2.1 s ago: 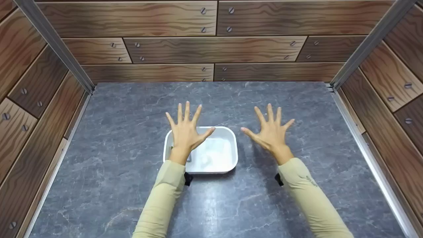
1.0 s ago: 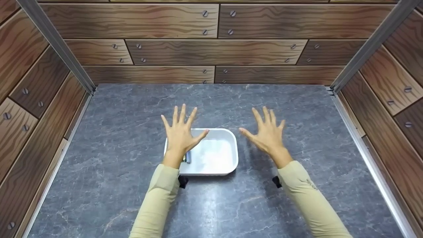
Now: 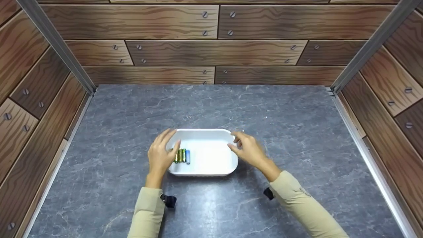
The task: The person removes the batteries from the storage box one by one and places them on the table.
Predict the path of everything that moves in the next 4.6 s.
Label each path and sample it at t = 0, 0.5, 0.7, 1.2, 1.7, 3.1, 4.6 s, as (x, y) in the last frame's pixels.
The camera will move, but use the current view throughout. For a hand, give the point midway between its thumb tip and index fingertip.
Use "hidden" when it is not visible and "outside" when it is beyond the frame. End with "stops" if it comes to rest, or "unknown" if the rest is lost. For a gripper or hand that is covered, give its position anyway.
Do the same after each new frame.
blue battery: (188, 157) (188, 157) (188, 157) (188, 157) (188, 157) (190, 155) (204, 148)
left hand: (185, 138) (178, 145) (176, 147) stops
right hand: (234, 143) (226, 153) (223, 154) (213, 159) (203, 159) (196, 159) (208, 152)

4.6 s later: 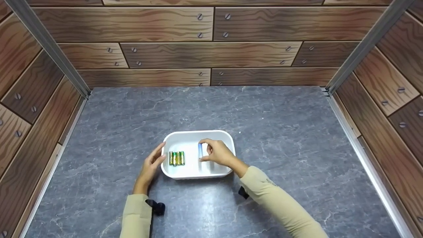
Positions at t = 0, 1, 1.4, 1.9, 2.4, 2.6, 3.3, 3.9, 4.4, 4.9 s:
blue battery: (200, 151) (214, 151) (220, 149) (228, 148) (236, 147) (238, 148) (240, 151) (238, 154) stops
right hand: (205, 154) (218, 154) (225, 153) (233, 152) (240, 151) (241, 151) (244, 154) stops

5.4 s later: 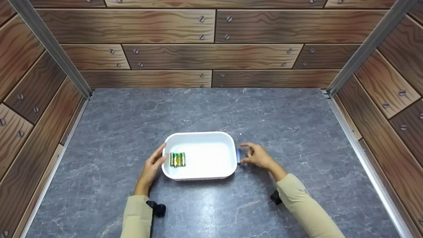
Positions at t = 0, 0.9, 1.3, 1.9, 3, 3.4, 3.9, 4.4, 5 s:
right hand: (246, 156) (232, 154) (215, 158) (197, 162) (188, 162) (188, 163) (189, 162) (190, 162) (193, 160)

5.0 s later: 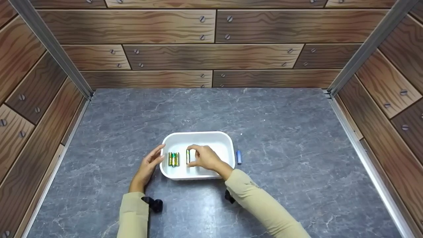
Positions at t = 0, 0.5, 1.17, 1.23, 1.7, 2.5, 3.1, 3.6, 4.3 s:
green and gold battery: (188, 156) (193, 156) (202, 154) (204, 154) (211, 152) (224, 150) (233, 149) (237, 151) (241, 154)
right hand: (194, 160) (199, 159) (207, 157) (208, 157) (215, 156) (228, 153) (236, 152) (241, 154) (245, 157)

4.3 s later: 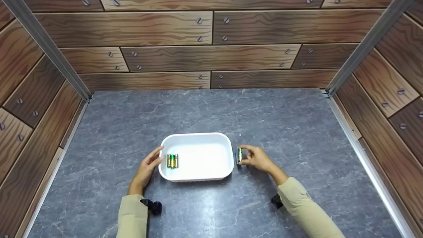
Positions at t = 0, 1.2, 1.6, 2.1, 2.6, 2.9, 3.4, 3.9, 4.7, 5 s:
right hand: (244, 157) (247, 160) (246, 158) (238, 154) (230, 156) (225, 158) (216, 162) (205, 168) (196, 170) (194, 168)

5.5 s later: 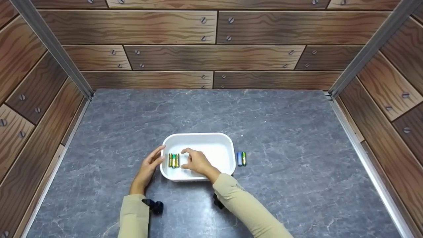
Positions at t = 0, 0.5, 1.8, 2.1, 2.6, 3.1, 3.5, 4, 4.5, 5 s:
green and gold battery: (178, 160) (178, 160) (178, 160) (178, 160) (179, 159) (181, 156) (183, 155) (187, 155) (195, 156) (205, 157)
right hand: (189, 163) (187, 163) (185, 163) (185, 163) (185, 162) (187, 160) (188, 159) (193, 159) (200, 159) (210, 160)

